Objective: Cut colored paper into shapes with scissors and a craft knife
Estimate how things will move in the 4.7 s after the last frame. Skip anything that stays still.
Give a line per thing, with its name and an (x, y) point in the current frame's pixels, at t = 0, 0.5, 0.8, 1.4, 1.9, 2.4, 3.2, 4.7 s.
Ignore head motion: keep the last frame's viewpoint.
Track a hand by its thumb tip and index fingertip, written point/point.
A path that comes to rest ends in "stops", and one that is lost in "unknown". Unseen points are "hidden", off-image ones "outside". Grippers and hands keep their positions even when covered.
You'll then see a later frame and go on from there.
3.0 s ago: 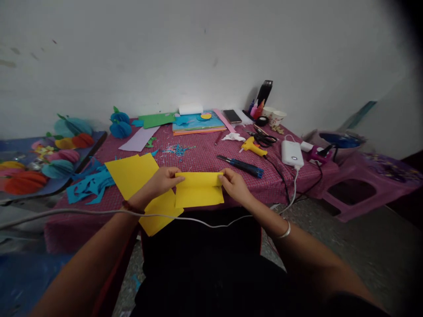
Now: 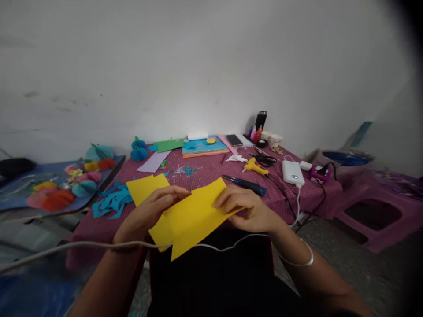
yellow paper piece: (197, 217) (200, 196) (206, 199) (209, 197) (207, 200) (200, 204) (210, 206) (206, 206)
left hand: (177, 198)/(186, 193) (192, 195)/(193, 195) (193, 195)/(194, 192) (190, 187)/(197, 191) (207, 203)/(210, 205) (203, 198)/(207, 188) (213, 202)/(216, 191) (202, 192)/(208, 191)
right hand: (229, 216)/(227, 220) (221, 197)/(208, 187) (217, 199)/(210, 193) (228, 192)/(218, 194) (228, 195)/(215, 198) (222, 205)/(209, 205) (221, 198)/(209, 191) (214, 194)/(208, 189)

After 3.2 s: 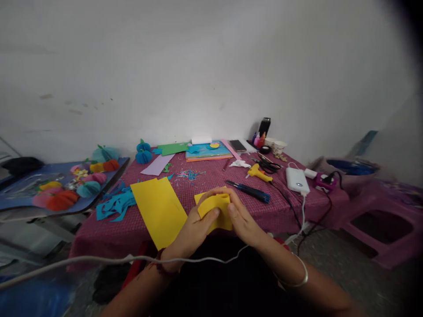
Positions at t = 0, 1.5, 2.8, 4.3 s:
yellow paper piece: (215, 210) (211, 211) (219, 217) (179, 188)
left hand: (218, 207)/(221, 196) (207, 196)/(213, 195) (220, 218)/(223, 215) (178, 185)/(179, 182)
right hand: (228, 203)/(215, 196) (219, 199)/(214, 194) (229, 198)/(230, 200) (248, 199)/(239, 192)

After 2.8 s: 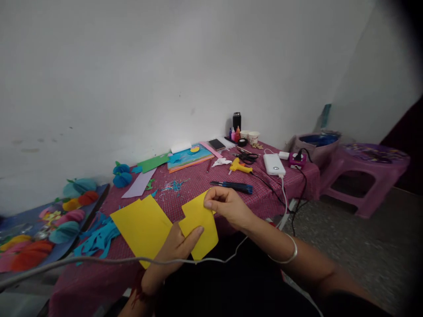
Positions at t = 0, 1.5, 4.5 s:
blue and black craft knife: (235, 187) (225, 196) (215, 270)
yellow paper piece: (200, 225) (158, 206) (166, 284)
left hand: (202, 226)/(207, 222) (157, 204)/(157, 200) (169, 304)/(174, 300)
right hand: (203, 206)/(207, 206) (228, 198)/(221, 192) (233, 282)/(231, 297)

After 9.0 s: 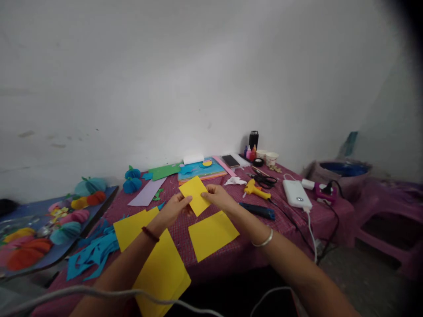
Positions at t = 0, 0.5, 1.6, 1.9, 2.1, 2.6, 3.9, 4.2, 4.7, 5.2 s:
left hand: (195, 197)/(196, 200) (197, 194)/(199, 196) (198, 196)/(199, 193) (196, 197)/(197, 195) (193, 198)/(193, 197) (194, 193)/(192, 198) (197, 197)/(191, 197) (195, 196)/(190, 194) (194, 197)/(189, 194) (192, 195)/(189, 190)
right hand: (201, 194)/(205, 196) (203, 191)/(207, 192) (203, 194)/(204, 192) (204, 195)/(203, 195) (207, 195)/(205, 196) (211, 193)/(205, 194) (209, 191)/(206, 191) (208, 187)/(206, 188) (202, 193)/(206, 195) (202, 191)/(203, 198)

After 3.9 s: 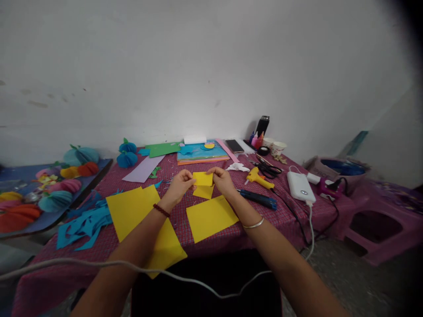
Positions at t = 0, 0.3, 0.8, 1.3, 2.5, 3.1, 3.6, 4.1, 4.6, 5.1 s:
yellow paper piece: (203, 179) (202, 177) (199, 177) (197, 179) (197, 177) (202, 183) (201, 182) (199, 188) (197, 179) (182, 175)
left hand: (198, 180)/(191, 179) (196, 178)/(190, 176) (194, 180)/(189, 176) (193, 178)/(189, 172) (202, 181)/(197, 185) (206, 190)/(206, 189) (205, 186)/(202, 187) (201, 181)/(199, 188) (190, 175)/(182, 182) unknown
right hand: (211, 175)/(208, 174) (211, 171)/(208, 171) (203, 176)/(207, 179) (204, 174)/(204, 182) (199, 180)/(202, 180) (203, 181)/(207, 183) (207, 175)/(212, 181) (203, 183)/(207, 186) (209, 173)/(209, 178) (207, 192)/(209, 172)

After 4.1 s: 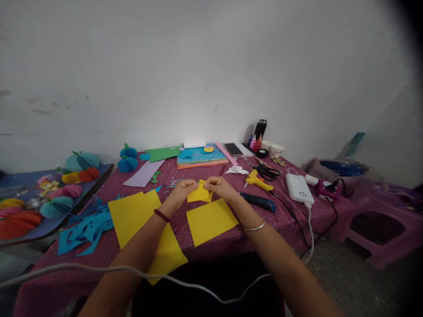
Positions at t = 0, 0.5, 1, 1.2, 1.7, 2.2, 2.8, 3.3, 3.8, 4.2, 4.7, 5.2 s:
yellow paper piece: (198, 191) (196, 183) (181, 180) (177, 179) stops
small yellow paper piece: (207, 198) (207, 198) (202, 191) (204, 190) (200, 187) stops
left hand: (200, 185)/(198, 191) (190, 179)/(182, 186) unknown
right hand: (203, 186)/(207, 190) (208, 177)/(208, 182) (207, 195)/(209, 176) (208, 194)/(207, 176) (203, 184)/(205, 170) (204, 186)/(202, 185) (206, 184)/(205, 183) (205, 186)/(204, 184) (206, 185)/(206, 184) stops

